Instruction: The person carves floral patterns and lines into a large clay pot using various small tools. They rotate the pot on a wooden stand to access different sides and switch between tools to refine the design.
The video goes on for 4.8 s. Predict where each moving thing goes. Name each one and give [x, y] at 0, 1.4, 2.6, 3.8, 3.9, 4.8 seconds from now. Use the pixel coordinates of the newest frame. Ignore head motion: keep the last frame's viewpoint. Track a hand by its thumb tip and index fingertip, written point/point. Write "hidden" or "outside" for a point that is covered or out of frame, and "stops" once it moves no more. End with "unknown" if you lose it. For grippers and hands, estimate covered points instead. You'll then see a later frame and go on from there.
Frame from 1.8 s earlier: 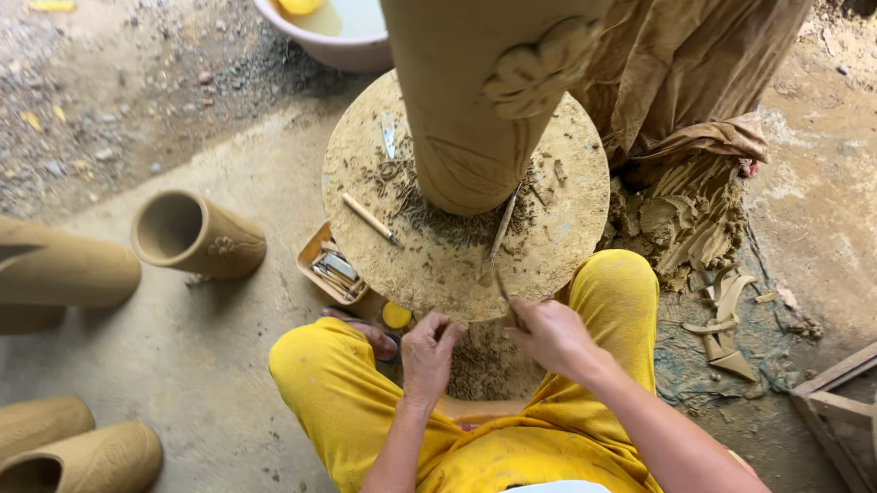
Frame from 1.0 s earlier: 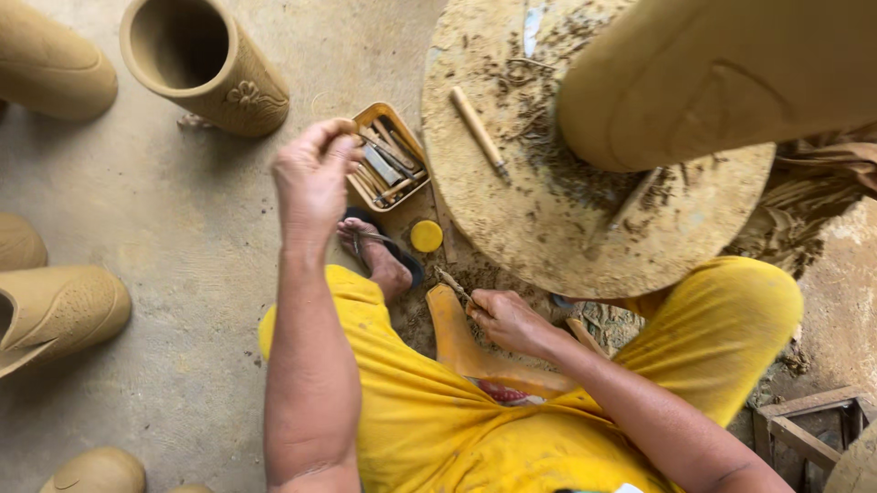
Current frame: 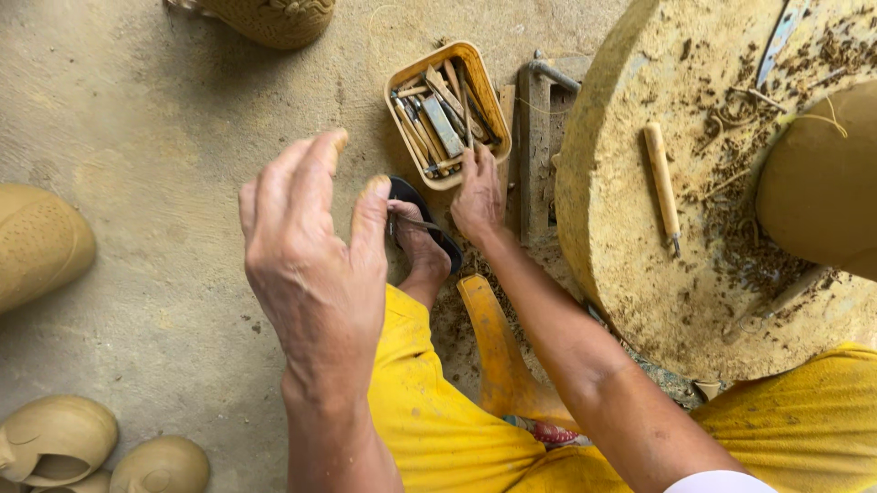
orange plastic tub of tools: [447, 115] [438, 170] [588, 298] [471, 262] [455, 228] [433, 134]
dark ball-ended needle tool: hidden hidden [783, 464] [400, 283] [391, 261] [404, 282]
left hand: [385, 191]/[332, 132] [453, 206]/[462, 198] [733, 483]/[734, 458] [289, 317]/[289, 298] [302, 279]/[299, 263] [351, 270]/[349, 248]
right hand: [473, 178]/[470, 124] [487, 242]/[494, 235] [657, 369]/[661, 354] [554, 333]/[558, 316] [525, 299]/[530, 286] [470, 283]/[464, 272]

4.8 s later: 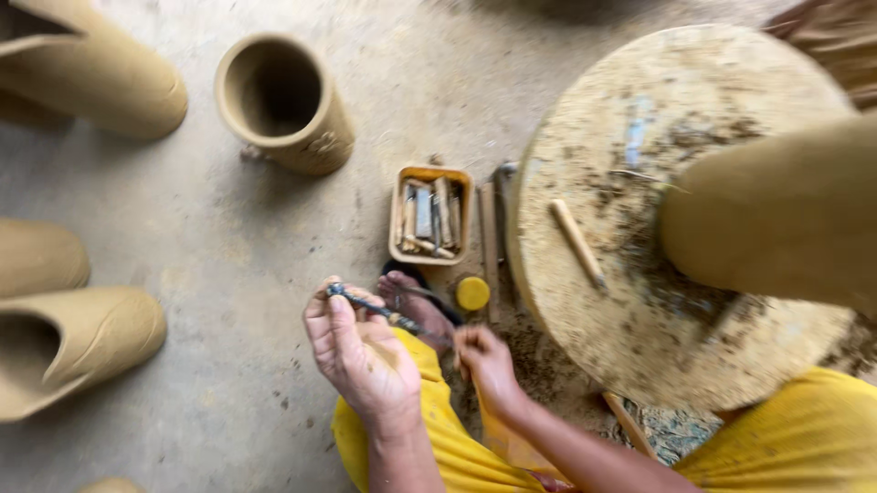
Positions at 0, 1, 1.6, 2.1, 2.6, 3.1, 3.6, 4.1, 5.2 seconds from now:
dark ball-ended needle tool: [381, 311] outside outside outside outside outside outside outside outside
left hand: [343, 302]/[343, 288] [568, 345]/[548, 296] stops
right hand: [456, 335]/[450, 326] outside outside outside outside outside outside outside outside

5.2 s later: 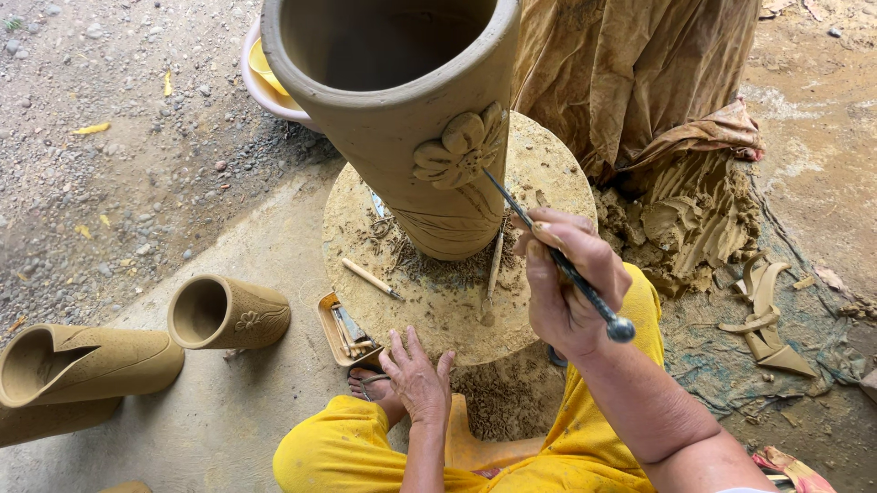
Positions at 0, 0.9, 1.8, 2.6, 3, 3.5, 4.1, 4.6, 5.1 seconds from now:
large clay pot with flower relief: [411, 119] [411, 119] [411, 119] [414, 105] [417, 104] [418, 96] [427, 93] stops
round turntable stand: [459, 240] [459, 240] [454, 234] [456, 242] [456, 244] [452, 244] [464, 237] [468, 237] [486, 234]
dark ball-ended needle tool: [556, 256] [548, 348] [652, 340] [597, 232] [558, 205] [566, 197] [625, 197] [666, 151] [677, 127]
left hand: [451, 355]/[406, 328] [481, 364]/[483, 347] [453, 348]/[437, 326] [456, 335]/[403, 309] [447, 334]/[396, 303] [338, 135]/[325, 101] [439, 54]/[411, 44] [425, 64]/[402, 53] [403, 69]/[389, 62]
right hand: [530, 236]/[539, 229] [529, 354]/[526, 355] [619, 336]/[624, 337] [580, 227]/[593, 207] [561, 221]/[564, 201] [559, 195]/[566, 184] [605, 187]/[611, 173] [641, 136]/[638, 134] [657, 116]/[647, 116]

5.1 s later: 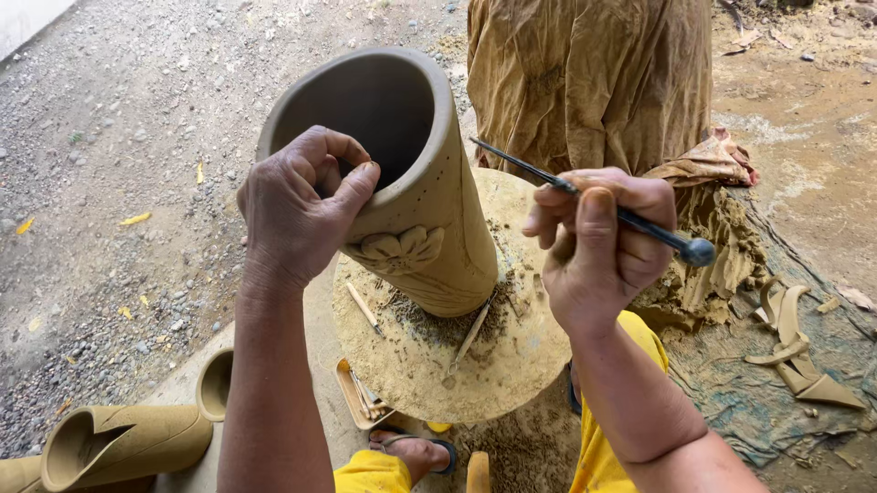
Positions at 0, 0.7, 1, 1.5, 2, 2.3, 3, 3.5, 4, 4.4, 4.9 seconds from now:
dark ball-ended needle tool: [592, 201] [558, 184] [570, 183] [561, 208] [554, 240] [571, 272] [549, 253] [558, 220] [562, 173] [573, 216] [539, 241]
left hand: [369, 169]/[358, 165] [353, 161]/[346, 159] [348, 159]/[343, 162] [353, 160]/[344, 163] [358, 155]/[351, 162] [360, 153]/[354, 166] [360, 147]/[361, 163] [358, 143]/[363, 160] [355, 138]/[364, 161] [353, 135]/[365, 156] [356, 125]/[357, 168]
right hand: [573, 194]/[567, 193] [558, 176]/[555, 182] [564, 174]/[559, 180] [557, 201]/[554, 201] [546, 230]/[547, 230] [548, 257]/[551, 248] [533, 241]/[536, 236] [549, 207]/[550, 209] [564, 167]/[558, 178] [560, 206]/[554, 208] [521, 227]/[526, 226]

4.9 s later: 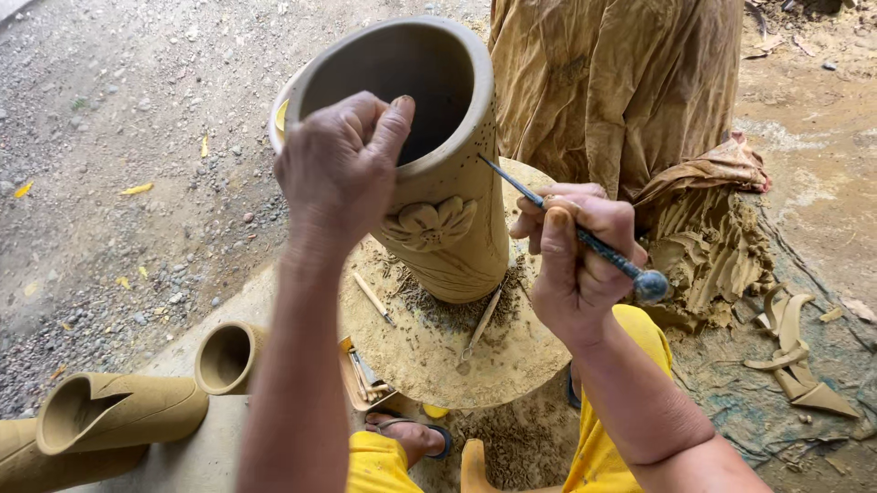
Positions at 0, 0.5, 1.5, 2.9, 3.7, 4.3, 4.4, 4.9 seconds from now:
dark ball-ended needle tool: [573, 227] [565, 225] [530, 256] [552, 249] [529, 270] [561, 259] [575, 269] [598, 256]
left hand: [387, 99]/[384, 144] [363, 102]/[376, 134] [378, 100]/[385, 127] [377, 109]/[379, 136] [373, 107]/[376, 132] [367, 91]/[379, 143] [376, 97]/[379, 142] [396, 119]/[378, 140]
right hand: [556, 213]/[560, 212] [559, 221]/[563, 214] [528, 262]/[530, 250] [554, 260]/[560, 241] [524, 279]/[534, 266] [544, 243]/[546, 233] [545, 244]/[543, 235] [572, 236]/[573, 227]

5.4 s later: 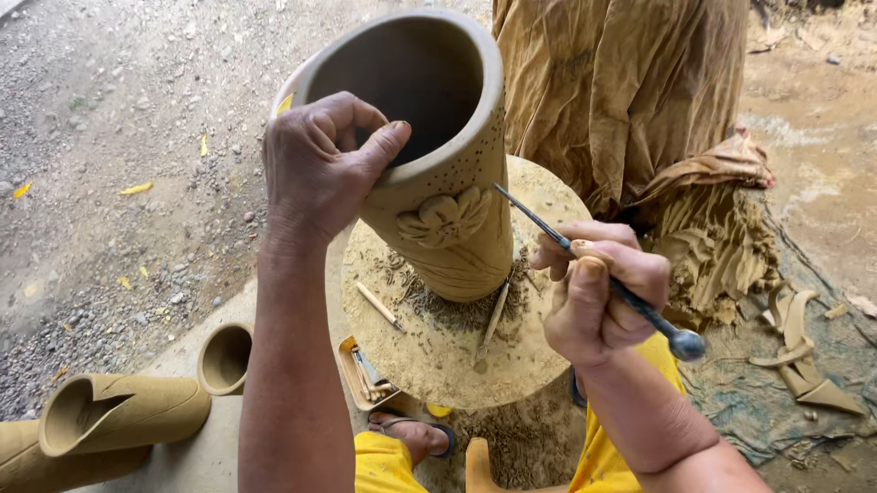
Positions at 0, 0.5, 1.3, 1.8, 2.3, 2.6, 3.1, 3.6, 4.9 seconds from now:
dark ball-ended needle tool: [598, 271] [563, 251] [584, 237] [585, 238] [568, 266] [553, 261] [577, 230] [583, 230] [561, 288]
left hand: [400, 131]/[381, 138] [416, 115]/[402, 137] [445, 132]/[423, 139] [439, 135]/[419, 138] [436, 137]/[414, 138] [434, 138]/[413, 137] [434, 142]/[414, 138] [434, 144]/[414, 139] [435, 135]/[413, 129]
right hand: [570, 247]/[574, 241] [542, 237]/[545, 235] [593, 241]/[591, 225] [589, 234]/[586, 226] [566, 265]/[565, 253] [560, 266]/[558, 257] [580, 225]/[580, 220] [581, 234]/[579, 222] [545, 273]/[550, 259]

